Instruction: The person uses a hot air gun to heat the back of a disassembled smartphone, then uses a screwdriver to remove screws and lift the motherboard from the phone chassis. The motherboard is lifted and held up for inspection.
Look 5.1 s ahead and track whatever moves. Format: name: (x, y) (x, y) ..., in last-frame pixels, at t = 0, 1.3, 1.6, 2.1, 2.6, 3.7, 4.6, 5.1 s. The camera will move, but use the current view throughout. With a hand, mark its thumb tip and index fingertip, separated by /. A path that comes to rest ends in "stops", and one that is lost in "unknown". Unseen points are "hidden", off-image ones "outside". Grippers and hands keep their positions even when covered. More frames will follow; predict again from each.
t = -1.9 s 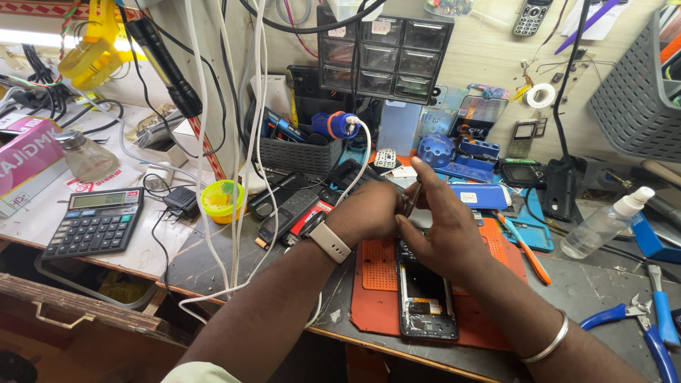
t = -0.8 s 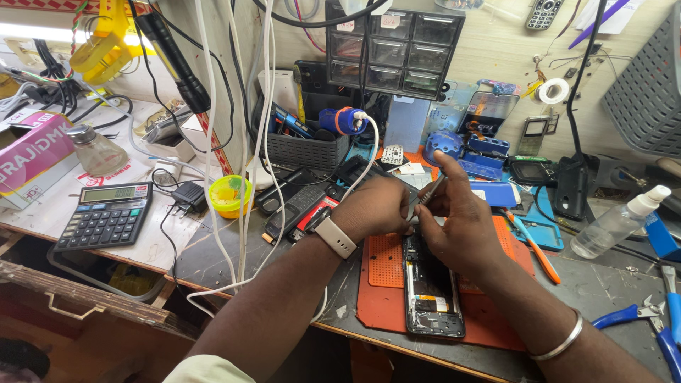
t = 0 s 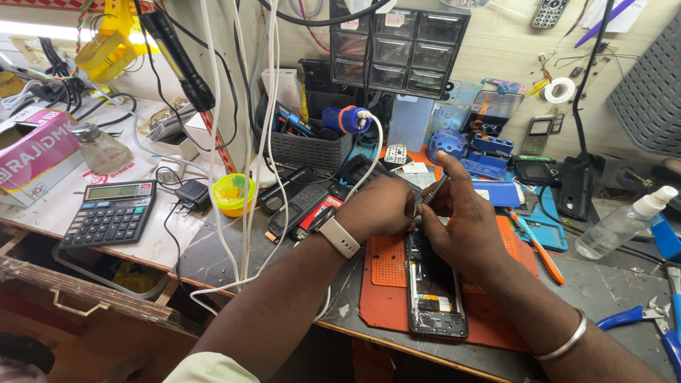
slim metal precision screwdriver: (434, 193) (437, 191) (437, 191) (437, 189) (435, 191) (443, 192) (427, 206) (444, 196)
left hand: (411, 229)/(404, 221) (412, 228)/(401, 215) (411, 229)/(401, 216) (411, 222)/(395, 214) (401, 217)/(391, 204) (399, 231)/(390, 220) stops
right hand: (422, 210)/(441, 154) (424, 208)/(445, 154) (424, 207)/(445, 154) (425, 207)/(448, 153) (424, 210)/(442, 155) (433, 205)/(458, 150) (420, 226)/(423, 172) (433, 215)/(454, 154)

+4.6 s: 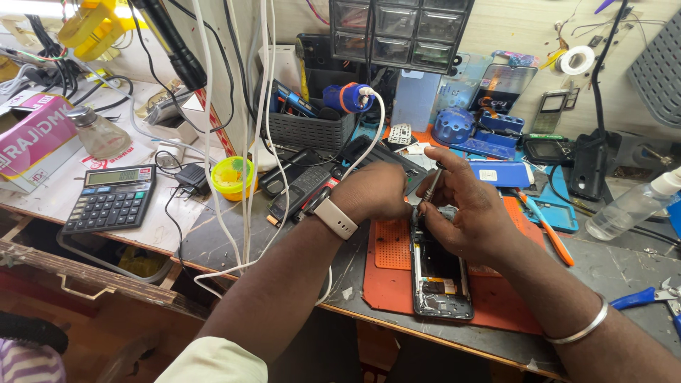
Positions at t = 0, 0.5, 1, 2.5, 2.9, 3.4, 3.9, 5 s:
slim metal precision screwdriver: (431, 187) (449, 177) (446, 197) (442, 227) (444, 230) (440, 233) (446, 222) (485, 183)
black motherboard cover with film flap: (428, 227) (428, 227) (428, 227) (430, 224) (429, 224) (431, 225) (433, 224) (435, 186)
left hand: (407, 214)/(391, 203) (406, 212)/(393, 200) (404, 208)/(394, 198) (414, 198)/(400, 190) (414, 196)/(400, 189) (418, 198)/(399, 191) (407, 250)/(415, 206) (423, 180)/(412, 173)
right hand: (424, 208)/(427, 151) (438, 197)/(460, 131) (441, 215)/(442, 171) (433, 258)/(435, 229) (439, 260)/(439, 235) (439, 251)/(437, 232) (440, 242)/(447, 227) (485, 150)/(485, 163)

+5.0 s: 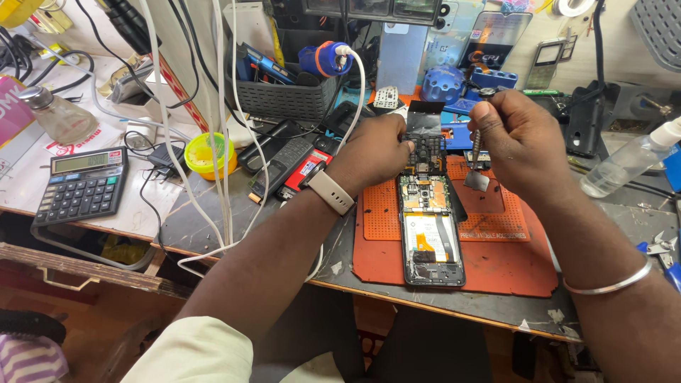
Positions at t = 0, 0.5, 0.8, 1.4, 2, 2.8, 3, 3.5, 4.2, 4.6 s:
slim metal precision screwdriver: (477, 144) (476, 143) (467, 135) (460, 140) (459, 139) (459, 136) (457, 137) (460, 136) (454, 145) (451, 148)
black motherboard cover with film flap: (425, 151) (421, 154) (422, 156) (419, 158) (419, 156) (417, 151) (418, 150) (411, 147) stops
left hand: (412, 146)/(400, 139) (409, 148)/(397, 138) (410, 152)/(394, 137) (417, 169)/(394, 144) (414, 161)/(395, 142) (418, 171)/(394, 149) (419, 167)/(394, 146) (416, 165)/(393, 143) (410, 168)/(395, 145) (410, 167)/(396, 143)
right hand: (476, 108)/(477, 122) (475, 105)/(483, 120) (469, 113)/(489, 97) (460, 125)/(477, 98) (461, 120)/(480, 98) (461, 123)/(481, 102) (459, 124)/(479, 104) (463, 122)/(485, 96) (449, 131)/(467, 99) (444, 133)/(463, 101)

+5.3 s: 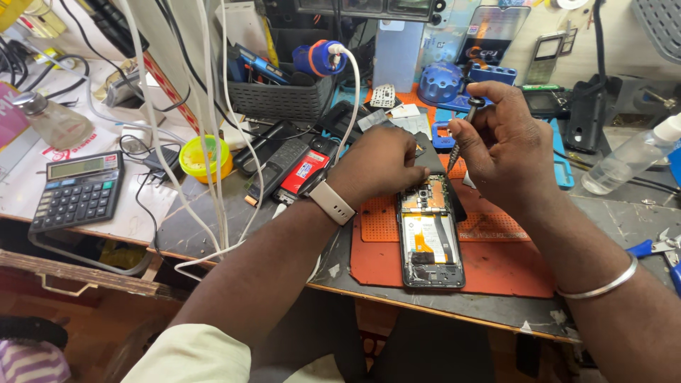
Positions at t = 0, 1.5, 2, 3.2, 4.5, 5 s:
slim metal precision screwdriver: (460, 144) (451, 161) (450, 164) (454, 159) stops
right hand: (454, 125)/(476, 94) (446, 135)/(458, 109) (444, 138)/(454, 113) (434, 152)/(455, 122) (441, 144)/(466, 129) (441, 141)/(464, 128)

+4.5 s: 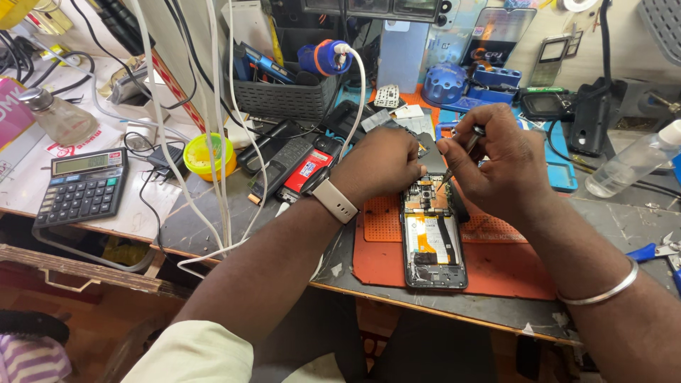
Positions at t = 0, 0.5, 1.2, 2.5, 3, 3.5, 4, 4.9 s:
slim metal precision screwdriver: (458, 162) (459, 159) (462, 159) (463, 155) (467, 166) (461, 174) (457, 181) (470, 166)
opened smartphone chassis with motherboard: (433, 229) (433, 228) (432, 227) (433, 229) (434, 229) (433, 228) (433, 230) (436, 191)
black motherboard cover with film flap: (419, 147) (419, 146) (419, 147) (417, 149) (417, 146) (414, 142) (409, 136) hidden
left hand: (423, 174)/(408, 167) (423, 175)/(406, 169) (422, 173)/(408, 168) (421, 167)/(407, 160) (416, 163)/(401, 160) (415, 151)/(397, 169) (426, 145)/(402, 170) (422, 134)/(418, 123)
right hand: (442, 145)/(468, 130) (443, 142)/(466, 129) (451, 136)/(463, 111) (439, 157)/(452, 134) (429, 190)/(456, 162) (429, 223)/(448, 174) (439, 254)/(436, 167) (444, 206)/(428, 150)

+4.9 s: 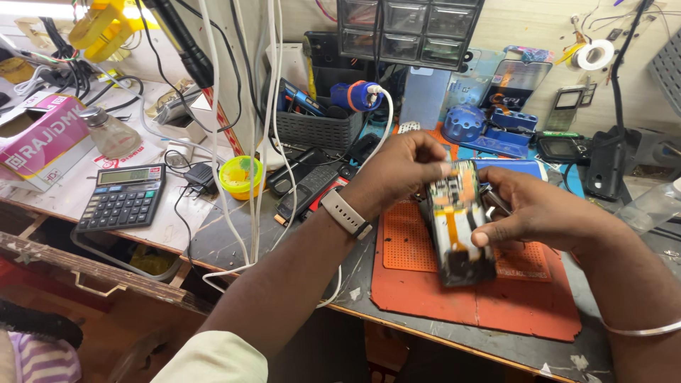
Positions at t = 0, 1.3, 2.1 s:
slim metal precision screwdriver: (494, 202) (498, 164) (519, 168)
opened smartphone chassis with motherboard: (460, 223) (470, 169) (471, 169)
left hand: (449, 170)/(444, 159) (468, 187)/(469, 165) (465, 186)/(467, 173)
right hand: (469, 237)/(453, 184) (486, 171)/(494, 155) (490, 171)/(508, 161)

